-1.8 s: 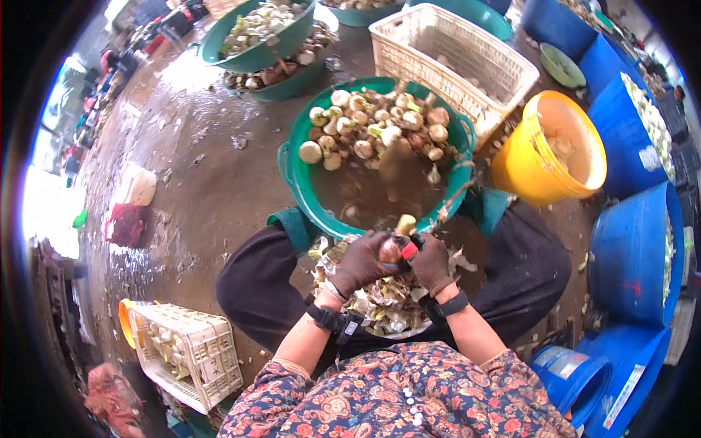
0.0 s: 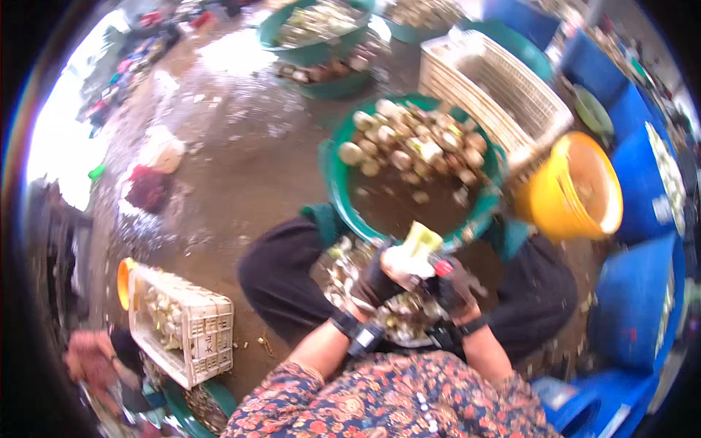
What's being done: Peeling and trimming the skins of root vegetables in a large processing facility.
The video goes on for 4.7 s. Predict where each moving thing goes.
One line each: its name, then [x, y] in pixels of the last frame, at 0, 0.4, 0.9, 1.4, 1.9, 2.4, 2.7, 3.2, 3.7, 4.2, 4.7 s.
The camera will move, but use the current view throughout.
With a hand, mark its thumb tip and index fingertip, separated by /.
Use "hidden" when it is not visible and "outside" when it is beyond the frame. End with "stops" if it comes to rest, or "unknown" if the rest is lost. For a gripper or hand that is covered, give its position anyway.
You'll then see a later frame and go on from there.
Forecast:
small knife with red handle: [441, 268] [460, 272] [453, 281] [439, 274] [460, 269] [476, 265] [564, 249] [481, 248] [453, 259] [455, 272] [427, 293]
garlic bulb with green stalk: [407, 261] [438, 270] [418, 273] [421, 275] [457, 261] [451, 259] [605, 174] hidden hidden hidden hidden
small garlic bulb: [461, 195] [461, 195] [461, 195] [461, 195] [461, 195] [461, 195] [461, 195] [467, 239] [428, 258] [434, 276] [418, 262]
left hand: [417, 268]/[424, 257] [436, 269]/[421, 237] [403, 251]/[420, 253] [399, 247]/[413, 246] [355, 249]/[367, 253] [429, 258]/[421, 248] [463, 212]/[451, 201] [473, 254]/[471, 238] [443, 268]/[436, 251] [435, 277]/[443, 266] [409, 267]/[412, 254]
right hand: [435, 265]/[430, 260] [455, 257]/[436, 257] [438, 277]/[429, 252] [432, 270]/[427, 259] [462, 255]/[449, 249] [478, 259]/[465, 251] [559, 230]/[542, 218] [477, 238]/[474, 240] [447, 248]/[432, 254] [449, 277]/[441, 273] [431, 282]/[425, 261]

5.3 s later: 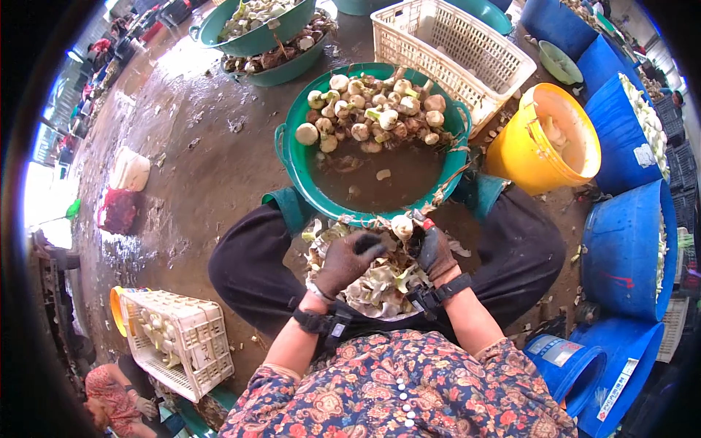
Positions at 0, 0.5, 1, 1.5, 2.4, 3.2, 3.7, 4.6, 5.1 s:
small knife with red handle: [425, 224] [410, 237] [405, 245] [422, 233] [415, 242] [487, 179] [435, 216] [413, 239] [399, 264]
small garlic bulb: [402, 227] [394, 225] [396, 225] [400, 223] [393, 229] [482, 34] hidden hidden hidden
white garlic bulb with green stalk: [388, 118] [388, 118] [388, 118] [388, 118] [388, 118] [388, 118] [408, 200] [403, 249] [386, 236]
left hand: [384, 254]/[379, 244] [385, 229]/[386, 224] [383, 232]/[384, 235] [378, 233]/[375, 240] [382, 237]/[380, 239] [394, 138]/[369, 135] [416, 210]/[409, 191] [392, 254]/[392, 227] [369, 232]/[374, 225]
right hand: [419, 215]/[406, 217] [402, 224]/[406, 227] [399, 232]/[405, 237] [415, 220]/[413, 220] [411, 227]/[407, 233] [473, 169]/[458, 167] [418, 217]/[415, 225] [407, 228]/[391, 240] [397, 252]/[393, 224]

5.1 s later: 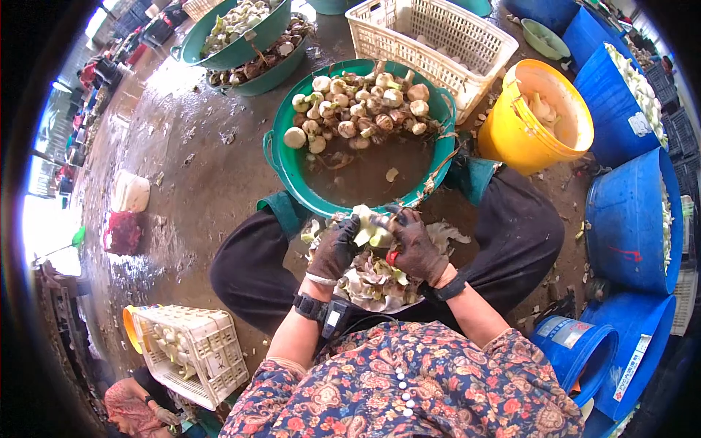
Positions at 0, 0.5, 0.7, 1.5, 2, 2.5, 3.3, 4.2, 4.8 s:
small knife with red handle: [392, 256] [427, 213] [425, 216] [504, 163] [399, 199] [404, 215] [405, 240] [422, 244] [410, 232]
white garlic bulb with green stalk: [375, 230] [405, 218] [403, 219] [529, 70] hidden hidden hidden hidden hidden
garlic bulb with long stalk: hidden hidden hidden hidden [367, 183] [373, 212] [376, 222] [361, 233] [376, 223]
left hand: [360, 227]/[366, 220] [325, 274]/[334, 278] [354, 269]/[360, 258] [357, 155]/[342, 140] [374, 190]/[367, 174] [378, 229]/[377, 205] [368, 235]/[366, 217] [342, 224]/[332, 196] [351, 222]/[348, 206]
right hand: [390, 245]/[382, 217] [422, 204]/[405, 204] [422, 208]/[403, 208] [492, 150]/[460, 142] [391, 190]/[392, 201] [394, 205]/[388, 206] [390, 238]/[384, 214] [403, 236]/[379, 213] [402, 226]/[390, 225]

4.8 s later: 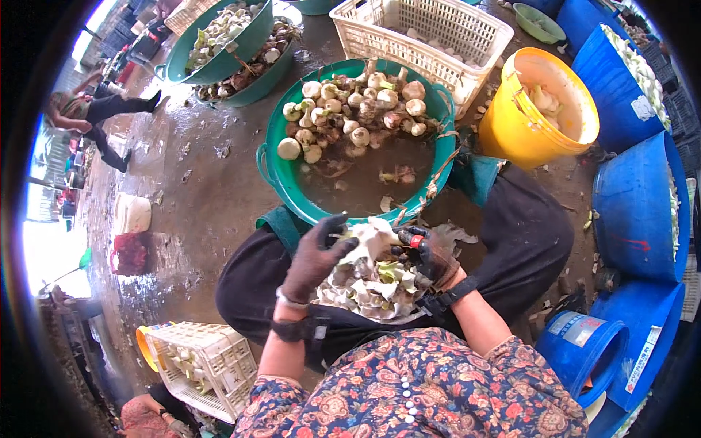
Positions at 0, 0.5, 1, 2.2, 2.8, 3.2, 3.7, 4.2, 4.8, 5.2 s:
small knife with red handle: [414, 241] [420, 241] [427, 239] [416, 204] [420, 217] [414, 232] [397, 243] [441, 217] [477, 180] [414, 199]
garlic bulb with long stalk: [378, 235] [386, 239] [400, 237] hidden hidden hidden hidden hidden hidden hidden
brownish garlic bulb with green stalk: hidden hidden hidden [401, 204] [397, 225] [390, 238] [390, 240] [423, 216] [563, 69] hidden
garlic bulb with dry stalk: hidden hidden hidden hidden hidden hidden hidden hidden [350, 142] [377, 188]
left hand: [352, 239]/[348, 221] [343, 234]/[343, 229] [336, 231]/[341, 235] [412, 217]/[402, 190] [398, 243]/[386, 214] [381, 233]/[382, 227] [359, 223]/[370, 223] [321, 260]/[319, 254] [348, 130]/[355, 143] [384, 190]/[378, 182]
right hand: [406, 235]/[393, 234] [410, 248]/[397, 244] [420, 246]/[407, 243] [414, 201]/[419, 201] [415, 202]/[389, 209] [401, 225]/[395, 222] [391, 236]/[388, 227] [432, 211]/[418, 209] [476, 163]/[445, 167] [405, 190]/[405, 199]

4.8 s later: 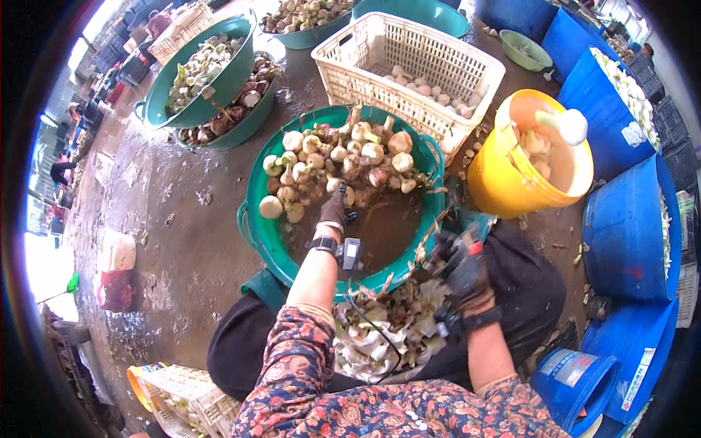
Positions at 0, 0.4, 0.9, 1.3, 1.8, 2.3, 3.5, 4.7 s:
small knife with red handle: [474, 247] [409, 262] [399, 291] [409, 288] [401, 312] [387, 313] [440, 258] [400, 306]
garlic bulb with dry stalk: [344, 195] [372, 251] [376, 294] [393, 297] [384, 303] [373, 306] hidden hidden
small garlic bulb with thin stalk: hidden hidden hidden hidden [401, 226] [401, 226] [416, 230] [370, 315]
left hand: [342, 183]/[349, 195] [379, 254]/[373, 244] [381, 310]/[375, 287] [385, 308]/[366, 271] [369, 304]/[372, 297] [349, 299]/[359, 293] [411, 239]/[405, 235] [387, 316]/[372, 299]
right hand: [475, 230]/[443, 233] [401, 254]/[401, 263] [389, 285]/[388, 285] [403, 276]/[379, 283] [381, 312]/[380, 293] [380, 304]/[380, 296] [435, 244]/[427, 249] [388, 295]/[367, 303]

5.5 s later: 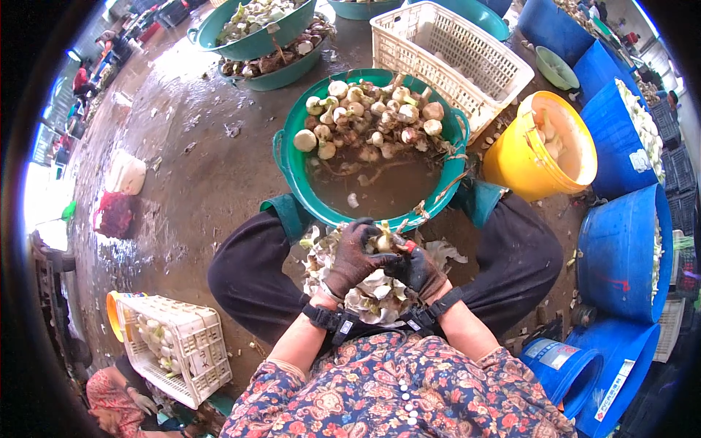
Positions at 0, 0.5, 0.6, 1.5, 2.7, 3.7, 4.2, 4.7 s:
small knife with red handle: [409, 246] [408, 244] [410, 249] [410, 258] [418, 245] [429, 229] [452, 202] [422, 209]
small garlic bulb with thin stalk: [384, 242] [386, 247] [387, 250] [387, 250] [399, 248] [407, 238] [422, 191] hidden
left hand: [392, 255]/[378, 228] [378, 249]/[380, 246] [383, 248]/[383, 244] [370, 238]/[378, 242] [385, 252]/[387, 236] [391, 286]/[382, 282] [372, 187]/[352, 177] [375, 164]/[364, 170]
right hand: [401, 232]/[381, 237] [399, 248]/[390, 247] [401, 256]/[394, 253] [398, 248]/[388, 238] [403, 256]/[390, 238] [423, 226]/[408, 225] [440, 202]/[427, 194] [418, 196]/[408, 202]

